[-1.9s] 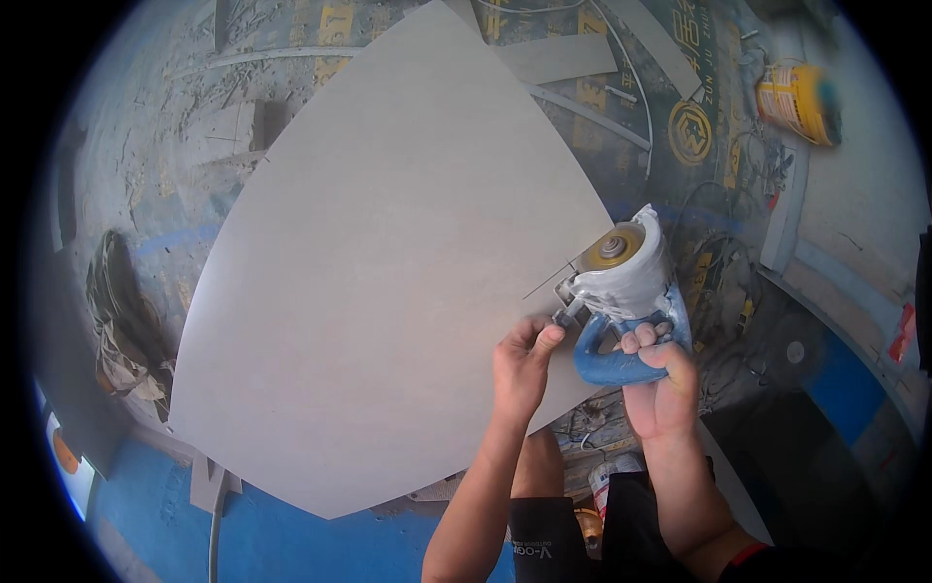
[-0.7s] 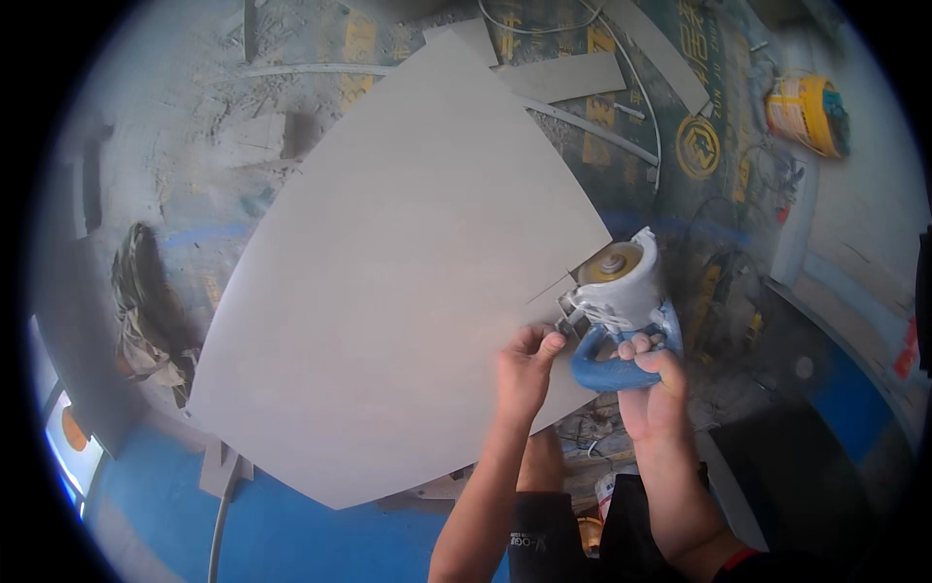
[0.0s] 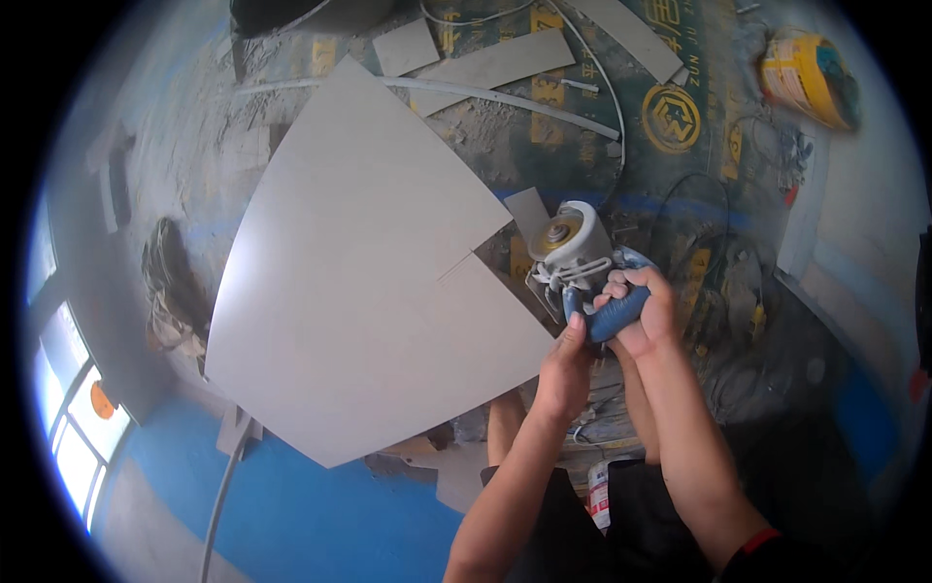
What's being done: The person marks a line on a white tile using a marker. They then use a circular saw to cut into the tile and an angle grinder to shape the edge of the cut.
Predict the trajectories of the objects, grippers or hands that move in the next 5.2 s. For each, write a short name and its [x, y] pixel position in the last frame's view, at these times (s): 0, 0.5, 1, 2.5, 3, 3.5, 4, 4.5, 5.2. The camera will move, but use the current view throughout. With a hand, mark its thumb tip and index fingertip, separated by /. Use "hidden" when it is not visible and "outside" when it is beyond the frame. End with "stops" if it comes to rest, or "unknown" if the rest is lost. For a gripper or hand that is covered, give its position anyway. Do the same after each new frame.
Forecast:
circular saw with blue handle: [585, 274] [555, 257] [551, 249] [551, 252] [555, 266] [623, 308] [742, 129] [707, 99] [727, 77]
left hand: [571, 314]/[602, 307] [568, 287]/[585, 283] [570, 275]/[580, 278] [575, 281]/[584, 290] [584, 293]/[593, 302] [629, 357]/[651, 352] [491, 438]/[484, 432] [598, 477]/[594, 485] [711, 370]/[692, 369]
right hand: [631, 272]/[626, 274] [595, 227]/[597, 238] [588, 220]/[593, 230] [594, 227]/[598, 236] [603, 239]/[607, 250] [666, 308]/[660, 320] [780, 114]/[776, 120] [748, 90]/[745, 93] outside

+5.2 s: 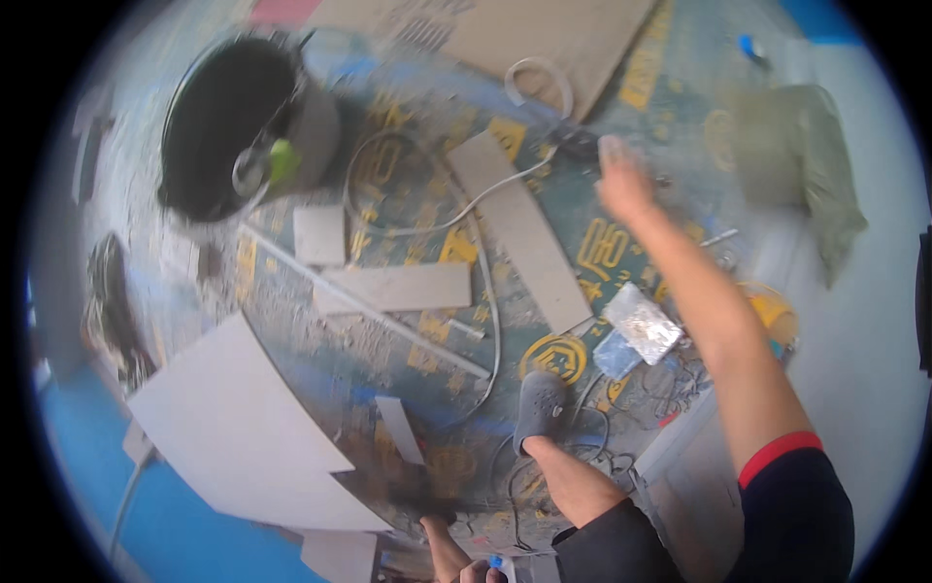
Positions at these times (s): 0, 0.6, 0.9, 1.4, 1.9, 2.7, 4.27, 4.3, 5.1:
green angle grinder: [604, 156] [583, 291] [515, 459] [479, 571] outside outside [442, 500] stops
left hand: [493, 571]/[482, 563] [551, 558]/[530, 544] [535, 549]/[482, 532] outside/[481, 572] outside outside [364, 527]/[358, 529] [363, 526]/[356, 528] [371, 517]/[363, 516]
right hand: [612, 172]/[614, 139] [583, 318]/[561, 310] [539, 503]/[529, 493] outside outside outside [465, 507]/[442, 490] [465, 506]/[442, 489] [459, 501]/[434, 491]

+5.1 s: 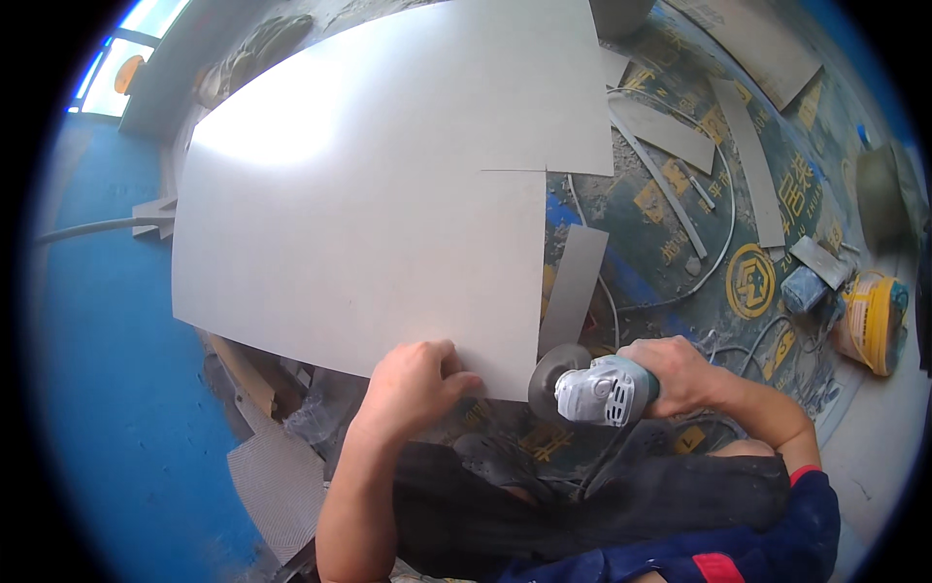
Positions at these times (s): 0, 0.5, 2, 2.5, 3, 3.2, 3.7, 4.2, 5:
green angle grinder: [612, 389] [614, 359] [606, 240] [610, 311] [618, 277] [617, 290] [608, 350] [604, 377] [605, 242]
left hand: [471, 381]/[447, 380] [459, 393]/[433, 386] [460, 394]/[430, 392] stops
right hand: [640, 405]/[619, 364] [642, 388]/[622, 344] [626, 290]/[610, 232] [634, 350]/[619, 301] [636, 326]/[625, 274] [635, 338]/[623, 287] [629, 382]/[614, 334] [629, 394]/[610, 351] [619, 295]/[607, 239]

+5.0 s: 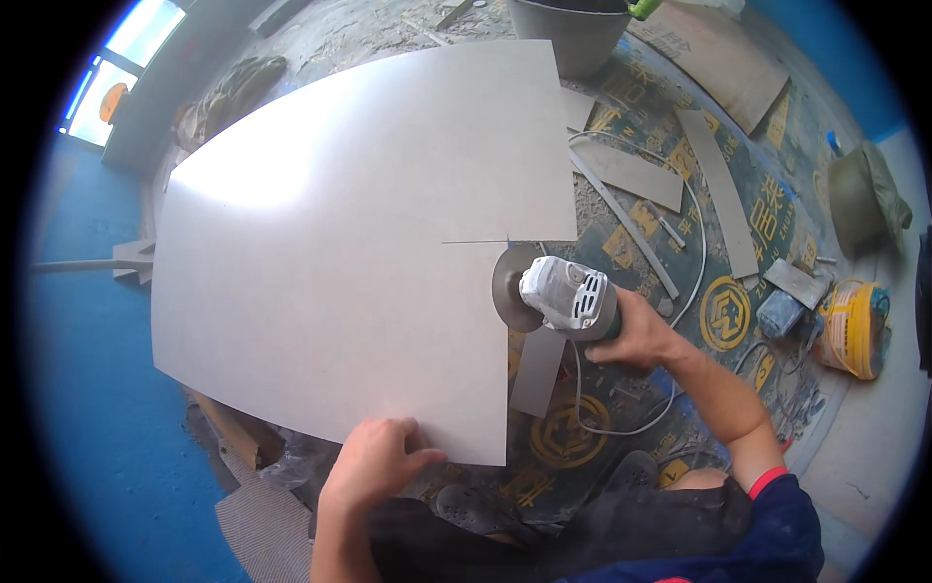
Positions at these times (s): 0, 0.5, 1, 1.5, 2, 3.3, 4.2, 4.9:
green angle grinder: [575, 300] [639, 373] [660, 503] [443, 412] [418, 357] [421, 346] hidden [714, 5]
left hand: [438, 462]/[412, 457] [537, 550]/[511, 533] outside [263, 462]/[316, 468] [253, 369]/[303, 412] [268, 377]/[313, 410] unknown
right hand: [591, 353]/[578, 296] [660, 432]/[637, 370] [692, 516]/[642, 474] [432, 381]/[444, 389] [411, 308]/[426, 328] [424, 294]/[434, 313] unknown

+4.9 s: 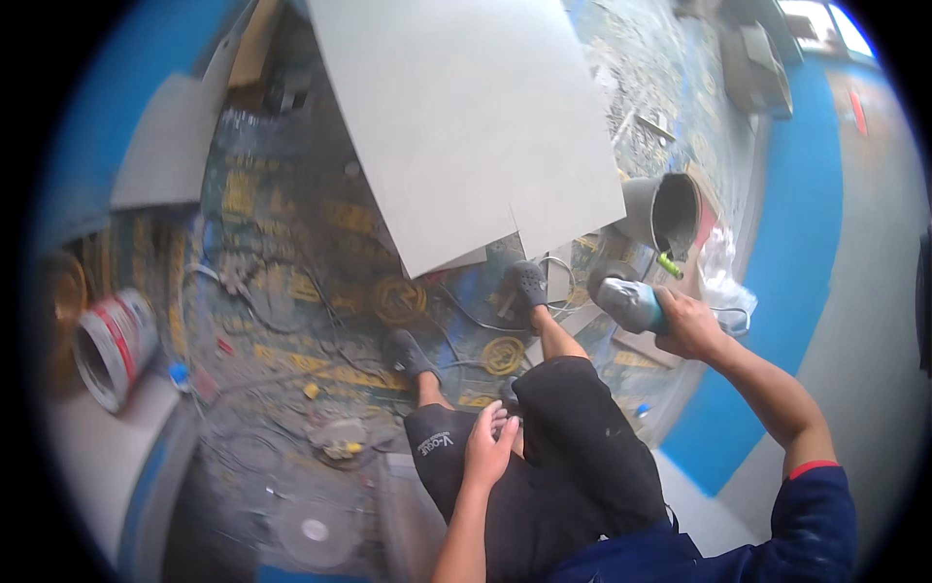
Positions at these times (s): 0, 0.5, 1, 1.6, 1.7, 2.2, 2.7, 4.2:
green angle grinder: [644, 308] [584, 265] [570, 256] [567, 246] [567, 245] [571, 255] [571, 256] [594, 288]
left hand: [515, 420]/[499, 403] [585, 375]/[574, 372] [582, 371]/[574, 368] unknown
right hand: [662, 338]/[660, 300] [610, 276]/[589, 246] [599, 266]/[582, 240] [596, 257]/[580, 233] [595, 258]/[581, 232] [596, 266]/[584, 241] [598, 266]/[585, 242] [616, 310]/[613, 281]

